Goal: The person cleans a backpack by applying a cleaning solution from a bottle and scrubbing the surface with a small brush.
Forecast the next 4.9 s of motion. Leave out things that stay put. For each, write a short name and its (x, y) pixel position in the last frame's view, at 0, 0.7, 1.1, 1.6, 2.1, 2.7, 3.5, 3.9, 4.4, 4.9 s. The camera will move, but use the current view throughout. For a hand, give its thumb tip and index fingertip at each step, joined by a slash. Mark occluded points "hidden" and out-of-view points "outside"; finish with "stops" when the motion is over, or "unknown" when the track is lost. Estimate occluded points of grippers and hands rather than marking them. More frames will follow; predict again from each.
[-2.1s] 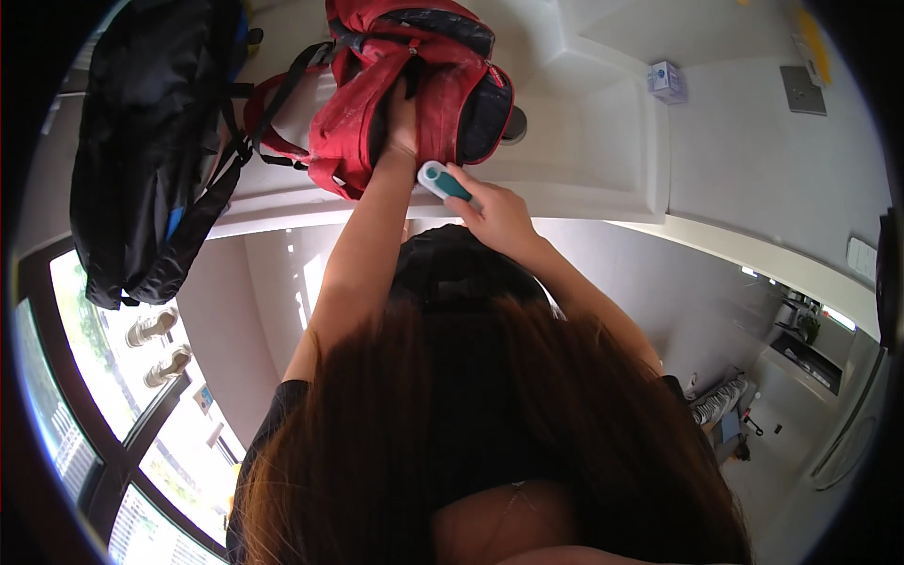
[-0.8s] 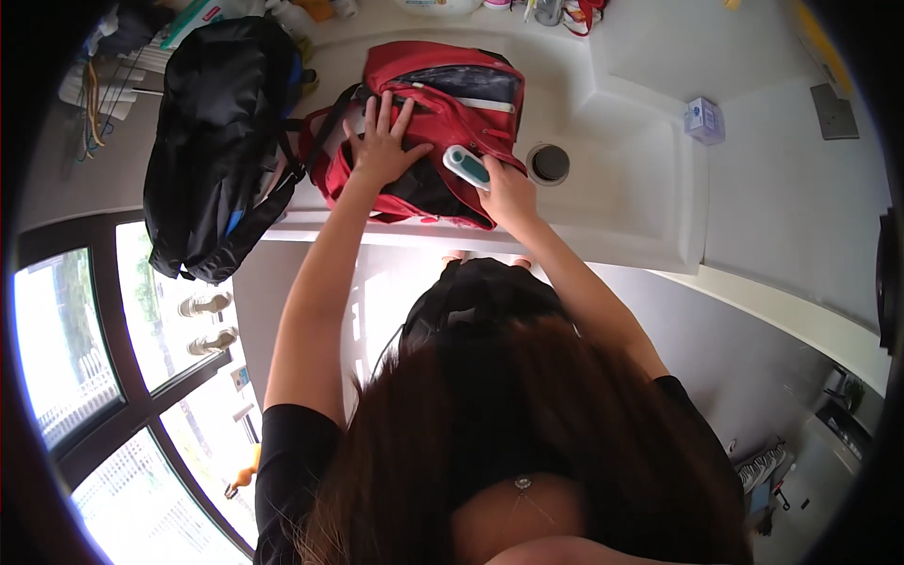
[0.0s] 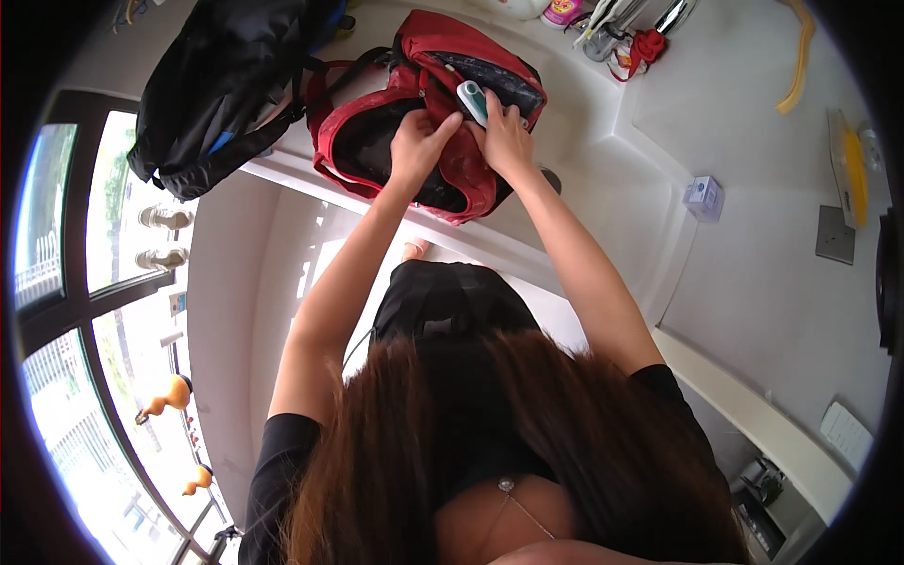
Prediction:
white and teal scrub brush: (476, 103) (501, 118) (476, 106) (471, 113) (461, 113) (469, 166) (486, 91) (471, 97) (483, 143) (530, 186)
left hand: (455, 120)/(432, 123) (454, 131)/(460, 102) (451, 107)/(473, 99) (449, 101)/(474, 97) (442, 95)/(469, 89) (437, 90)/(474, 88) (444, 85)/(483, 90) (437, 89)/(474, 92) (428, 85)/(465, 91) (446, 99)/(470, 104)
right hand: (466, 124)/(485, 89) (488, 143)/(512, 105) (474, 127)/(480, 93) (472, 129)/(477, 99) (462, 128)/(470, 98) (471, 171)/(475, 140) (485, 109)/(490, 77) (474, 112)/(471, 83) (493, 160)/(487, 126) (522, 205)/(538, 178)

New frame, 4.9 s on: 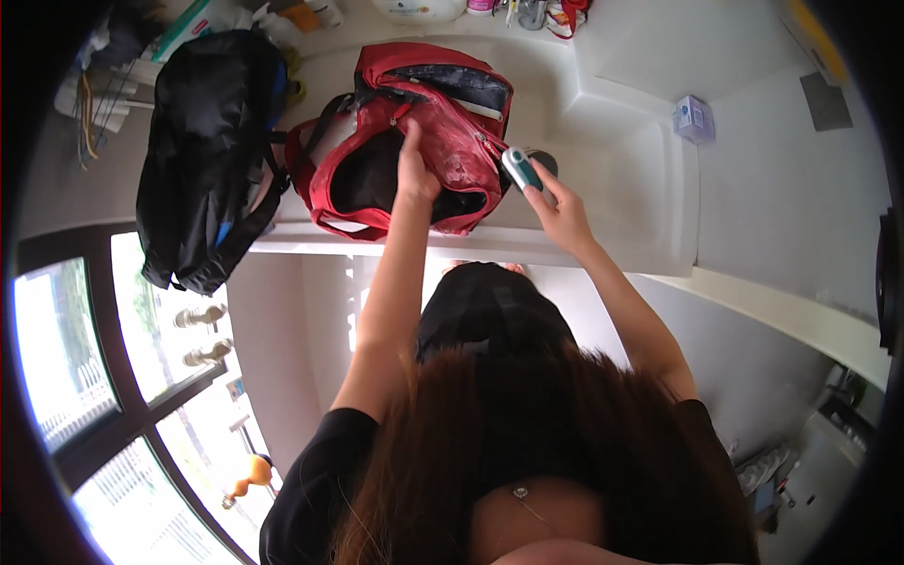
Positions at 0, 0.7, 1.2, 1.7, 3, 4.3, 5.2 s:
red backpack: (410, 141) (408, 144) (410, 142) (413, 146) (418, 118) (404, 145) (408, 137)
white and teal scrub brush: (524, 172) (474, 165) (485, 176) (419, 134) (500, 21) (403, 98) (407, 68)
left hand: (414, 121)/(439, 117) (418, 154)/(447, 143) (417, 151)/(449, 142) (421, 150)/(447, 137) (389, 38)/(404, 45) (386, 134)/(385, 122) (376, 153)/(375, 140)
right hand: (522, 193)/(529, 162) (484, 188)/(482, 156) (498, 210)/(500, 168) (430, 150)/(424, 119) (458, 47)/(472, 47) (416, 123)/(401, 106) (384, 81)/(395, 63)

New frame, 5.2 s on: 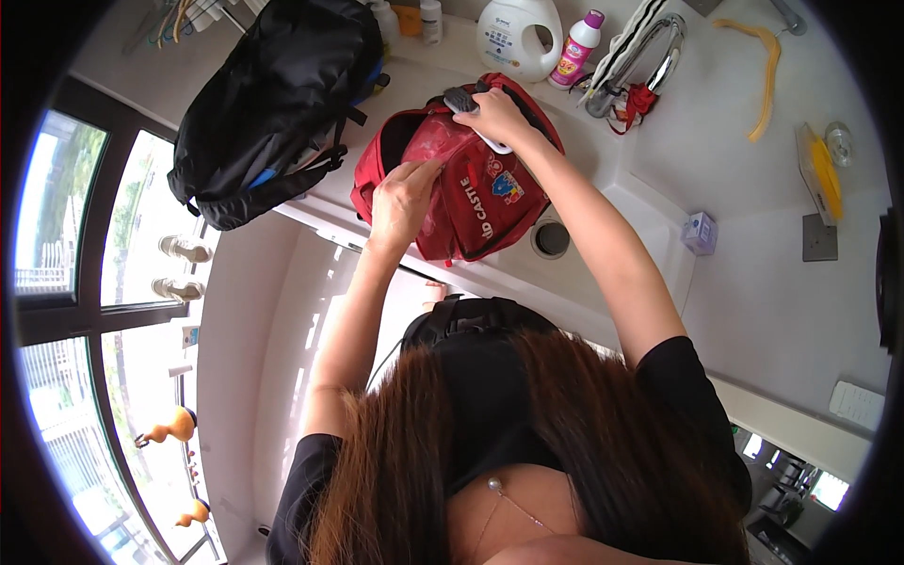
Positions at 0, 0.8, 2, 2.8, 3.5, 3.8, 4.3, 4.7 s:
red backpack: (455, 172) (453, 163) (456, 122) (449, 119) (458, 145) (459, 152) (476, 147) (484, 170)
white and teal scrub brush: (472, 113) (522, 102) hidden hidden hidden hidden hidden (429, 95)
left hand: (428, 176)/(432, 164) (439, 195)/(441, 187) (430, 77)/(434, 66) (417, 61)/(416, 54) (407, 93)/(407, 90) (404, 90)/(403, 88) (433, 124)/(429, 114) (449, 196)/(459, 185)
right hand: (449, 116)/(464, 104) (466, 76)/(474, 97) (417, 26)/(437, 39) (426, 112)/(445, 86) (434, 137)/(443, 116) (465, 96)/(470, 84) (451, 143)/(438, 162) (469, 168)/(462, 170)

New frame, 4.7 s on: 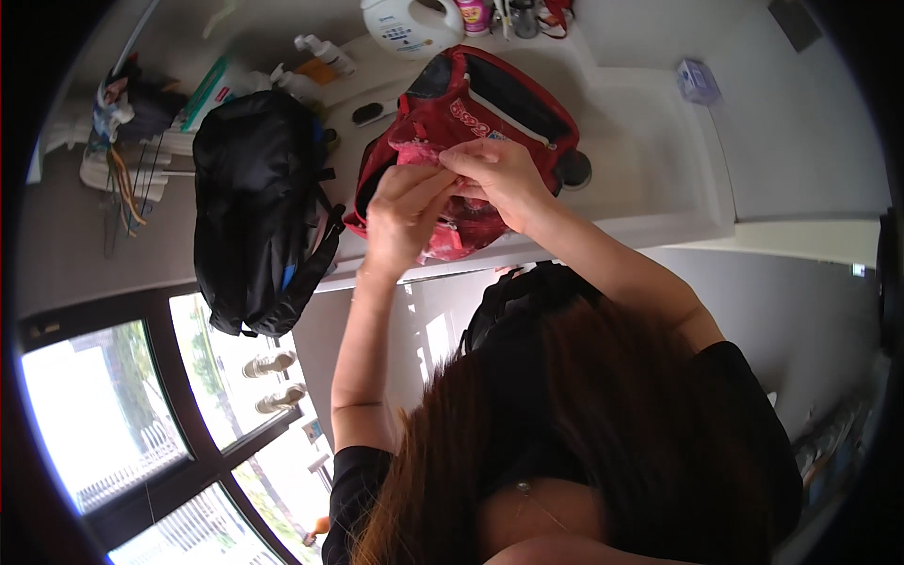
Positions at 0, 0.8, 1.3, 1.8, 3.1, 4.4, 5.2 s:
red backpack: (459, 148) (493, 171) (489, 170) (482, 174) (433, 109) (491, 152) (500, 159)
left hand: (443, 191)/(444, 177) (462, 197)/(464, 185) (494, 227)/(491, 221) (478, 229)/(484, 211) (448, 75)/(430, 39) (446, 88)/(450, 81) (484, 158)/(444, 152)
right hand: (445, 155)/(442, 159) (565, 190)/(566, 183) (555, 169)/(555, 163) (500, 218)/(496, 187) (461, 49)/(452, 34) (498, 147)/(512, 141) (501, 129)/(516, 135)

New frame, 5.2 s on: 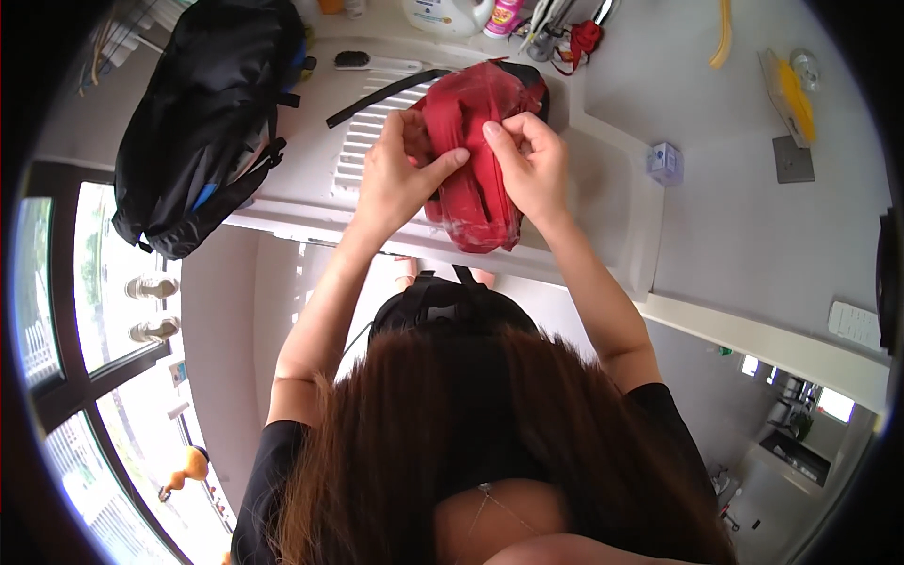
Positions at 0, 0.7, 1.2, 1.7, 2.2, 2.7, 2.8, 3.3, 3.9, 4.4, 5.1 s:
red backpack: (473, 155) (535, 139) (485, 133) (482, 106) (467, 61) (388, 139) (393, 134) (388, 135) (382, 164) (386, 145) (382, 154)
white and teal scrub brush: (362, 61) (362, 61) (362, 61) (362, 61) (362, 61) (362, 61) (362, 61) (362, 61) (362, 61) (438, 39) (475, 168)
left hand: (460, 148)/(422, 126) (535, 86)/(554, 56) (433, 56)/(446, 69) (377, 3)/outside (478, 41)/(466, 30) (439, 139)/(448, 127) (445, 140)/(452, 130) (434, 86)/(432, 72) (396, 119)/(375, 84) (430, 111)/(420, 106) (429, 124)/(472, 132)
right hand: (489, 128)/(498, 140) (589, 62)/(580, 74) (518, 119)/(514, 119) (495, 141)/(502, 126) (456, 121)/(451, 107) (445, 105)/(451, 82) (443, 119)/(450, 92) (422, 140)/(425, 106) (386, 66)/(385, 56) (447, 61)/(454, 49) (479, 192)/(487, 157)

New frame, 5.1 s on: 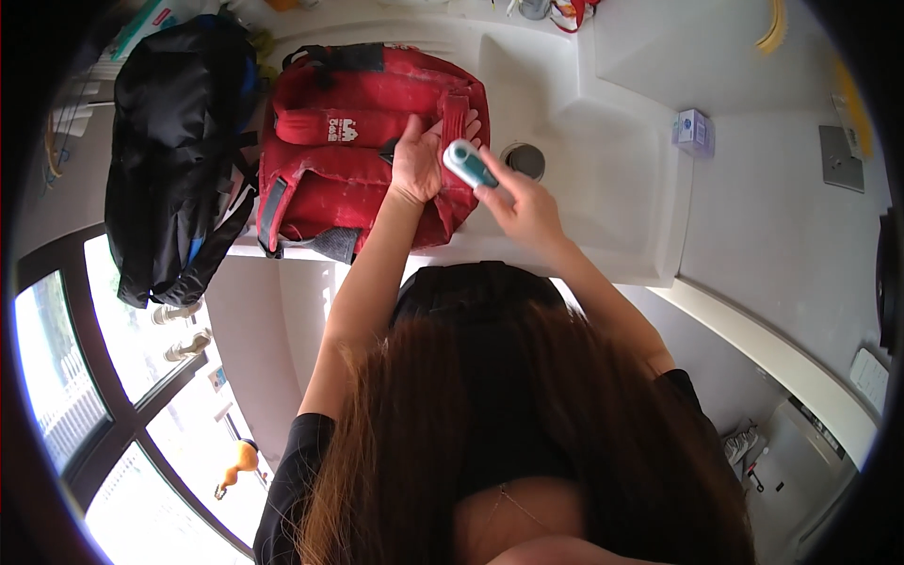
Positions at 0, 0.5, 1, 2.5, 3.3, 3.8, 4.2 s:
white and teal scrub brush: (472, 167) (458, 73) (461, 135) (367, 136) (382, 136) stops
large white detergent bottle: outside outside outside outside outside (504, 90) (575, 106)
left hand: (417, 113)/(469, 112) (398, 111)/(471, 116) (392, 114)/(464, 118) (336, 112)/(339, 99) outside outside (474, 60)/(479, 33)
right hand: (480, 190)/(486, 148) (457, 86)/(466, 63) (467, 154)/(470, 122) (382, 129)/(382, 128) outside (503, 34)/(499, 26) (555, 99)/(564, 46)

